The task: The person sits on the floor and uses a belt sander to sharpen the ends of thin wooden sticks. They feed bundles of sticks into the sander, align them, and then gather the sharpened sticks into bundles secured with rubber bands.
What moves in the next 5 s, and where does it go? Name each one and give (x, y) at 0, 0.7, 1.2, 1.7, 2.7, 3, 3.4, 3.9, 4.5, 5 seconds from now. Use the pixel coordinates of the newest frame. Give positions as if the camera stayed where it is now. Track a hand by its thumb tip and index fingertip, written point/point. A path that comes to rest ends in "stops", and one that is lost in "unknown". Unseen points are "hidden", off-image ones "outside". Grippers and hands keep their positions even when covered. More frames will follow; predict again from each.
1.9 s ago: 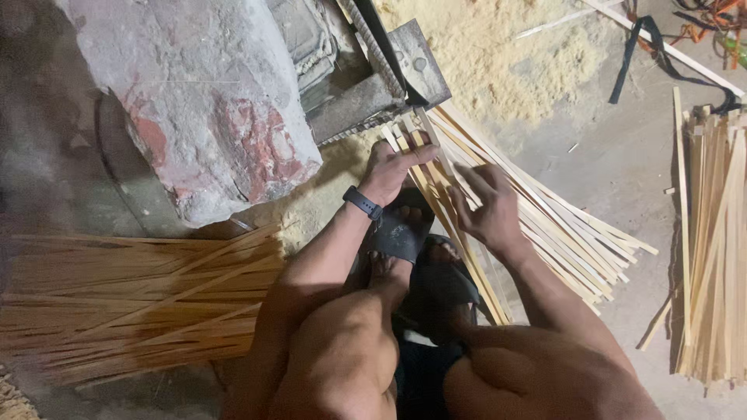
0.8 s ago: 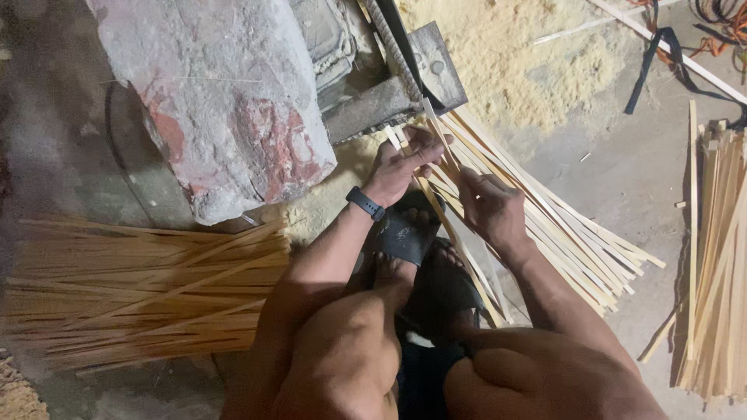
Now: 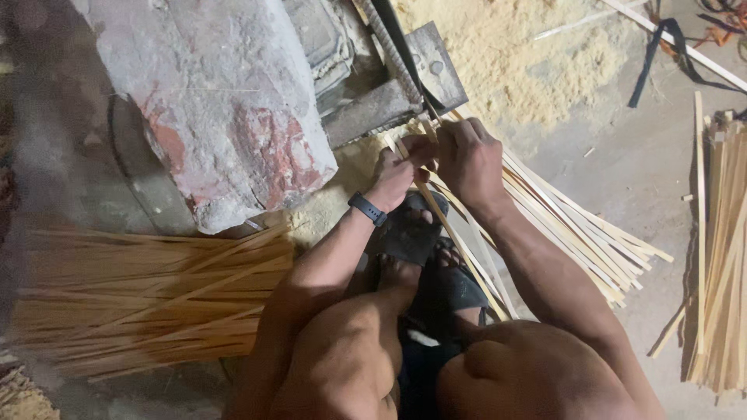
bunch of loose thin wooden sticks: (549, 215) (549, 215) (549, 215) (549, 215) (549, 215) (549, 215) (519, 208) (497, 232) (725, 288) (629, 254)
left hand: (430, 151)/(433, 146) (427, 157)/(431, 150) (435, 148)/(438, 139) (434, 149)/(435, 144) (448, 142)/(453, 139) (440, 152)/(445, 156) (460, 196)/(454, 203) (470, 201)/(467, 200) (585, 227)/(588, 186) (634, 215)/(595, 213)
right hand: (444, 139)/(443, 134) (442, 148)/(444, 134) (463, 168)/(462, 162) (468, 165)/(467, 157) (472, 171)/(471, 170) (447, 151)/(451, 140) (479, 227)/(529, 165) (472, 224)/(494, 219) (693, 252)/(728, 238) (711, 302)/outside

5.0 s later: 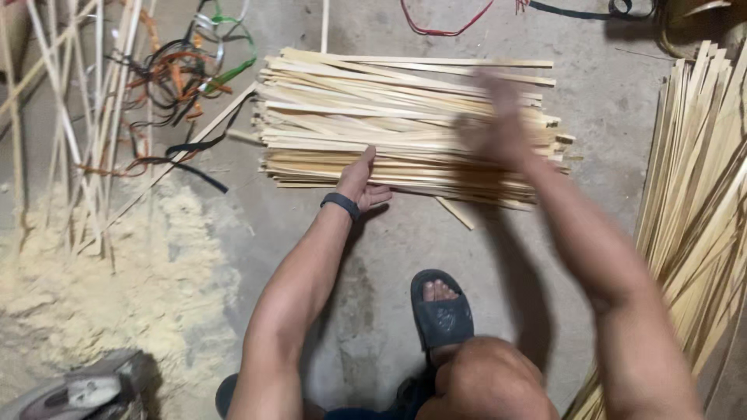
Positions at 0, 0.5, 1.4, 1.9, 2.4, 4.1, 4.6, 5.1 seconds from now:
tight bundle of thin wooden sticks: hidden hidden (284, 287) (289, 293) (264, 324) (286, 290) (259, 247) (209, 296)
black rubber strap: hidden hidden (113, 411) (143, 372) outside (175, 343) (142, 331) (99, 315)
red plastic tie: hidden hidden (340, 294) (323, 303) (316, 327) (319, 350) (298, 268) (247, 301)
left hand: (376, 151)/(379, 164) (365, 203)/(367, 206) (250, 292)/(247, 264) (250, 268)/(238, 274) (254, 299)/(242, 283) (301, 304)/(296, 266) (205, 209)/(222, 212) (163, 282)/(164, 261)

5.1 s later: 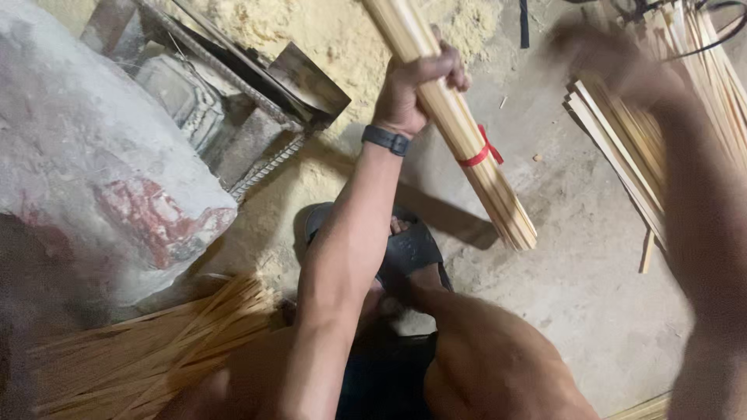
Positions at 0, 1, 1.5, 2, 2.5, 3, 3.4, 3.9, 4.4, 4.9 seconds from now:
tight bundle of thin wooden sticks: (449, 114) (452, 150) (424, 149) (437, 157) (453, 173) (446, 161) (470, 144) (507, 168) (446, 203) (428, 201)
black rubber strap: (703, 44) (653, 71) stops
red plastic tie: (480, 153) (467, 183) (436, 185) (445, 188) (468, 196) (454, 198) (494, 175) (647, 152) (628, 62) outside
left hand: (449, 60)/(450, 43) (450, 83)/(443, 83) (435, 87)/(429, 82) (443, 91)/(438, 85) (446, 96)/(447, 80) (452, 96)/(450, 94) (451, 83)/(437, 88) (428, 64)/(423, 77) (431, 147)/(424, 144) (387, 153)/(382, 135)
right hand: (548, 97)/(548, 6) (501, 203)/(506, 212) (602, 209)/(601, 223) (482, 211)/(484, 222) (577, 178)/(576, 159) (475, 228)/(468, 213) (482, 221)/(490, 225) (657, 167)/(649, 167) unknown

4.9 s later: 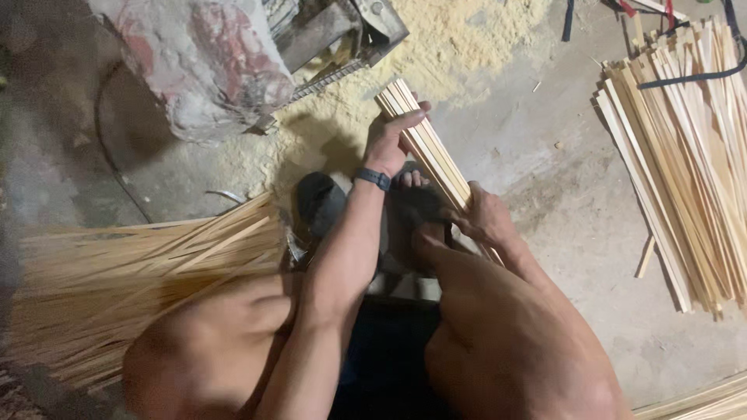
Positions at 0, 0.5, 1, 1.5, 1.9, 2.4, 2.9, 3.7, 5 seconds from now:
tight bundle of thin wooden sticks: (446, 175) (435, 185) (431, 190) (437, 188) (432, 193) (436, 188) (433, 189) (435, 191) (440, 188)
left hand: (419, 117)/(416, 102) (404, 126)/(406, 111) (396, 122)/(405, 119) (405, 123)/(409, 115) (401, 124)/(408, 121) (408, 115)/(414, 112) (402, 121)/(406, 116) (397, 126)/(395, 112) (404, 119)/(411, 112)
right hand: (445, 212)/(465, 197) (434, 151)/(434, 149) (409, 107)/(410, 104) (437, 144)/(439, 125) (427, 119)/(426, 112) (441, 133)/(441, 120) (411, 106)/(408, 97) (403, 98)/(402, 95) (421, 107)/(418, 101)

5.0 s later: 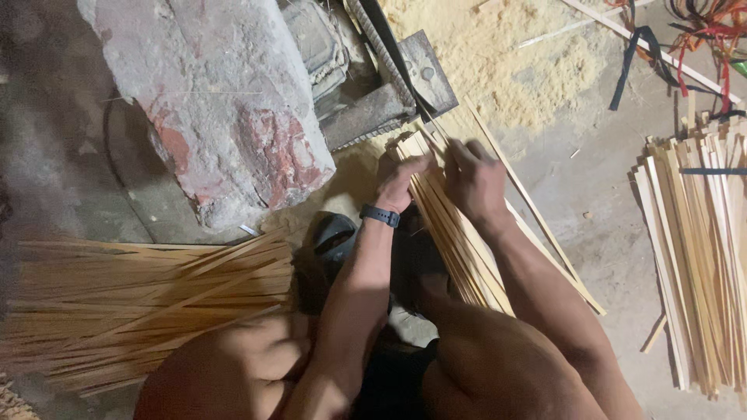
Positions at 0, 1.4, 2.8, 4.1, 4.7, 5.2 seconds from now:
right hand: (450, 154)/(447, 147) (448, 146)/(444, 140) (451, 159)/(451, 150) (457, 197)/(464, 195) (457, 159)/(457, 150) (468, 182)/(470, 168)

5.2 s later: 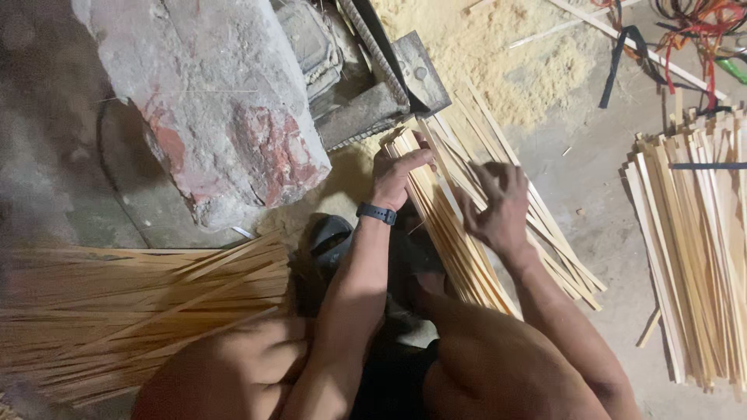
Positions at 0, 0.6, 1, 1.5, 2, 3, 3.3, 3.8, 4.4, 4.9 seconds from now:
left hand: (427, 152)/(428, 139) (424, 150)/(427, 142) (420, 155)/(424, 140) (429, 158)/(427, 148) (422, 159)/(421, 139) (419, 153)/(412, 146) (428, 151)/(425, 144) (413, 157)/(412, 155) (425, 149)/(424, 142) (421, 149)/(421, 141)
right hand: (462, 181)/(464, 167) (444, 162)/(443, 156) (444, 154)/(441, 149) (460, 189)/(461, 171) (464, 179)/(467, 177) (439, 146)/(436, 140) (456, 167)/(454, 156) (423, 148)/(432, 145) (458, 167)/(457, 162) (449, 161)/(448, 149)

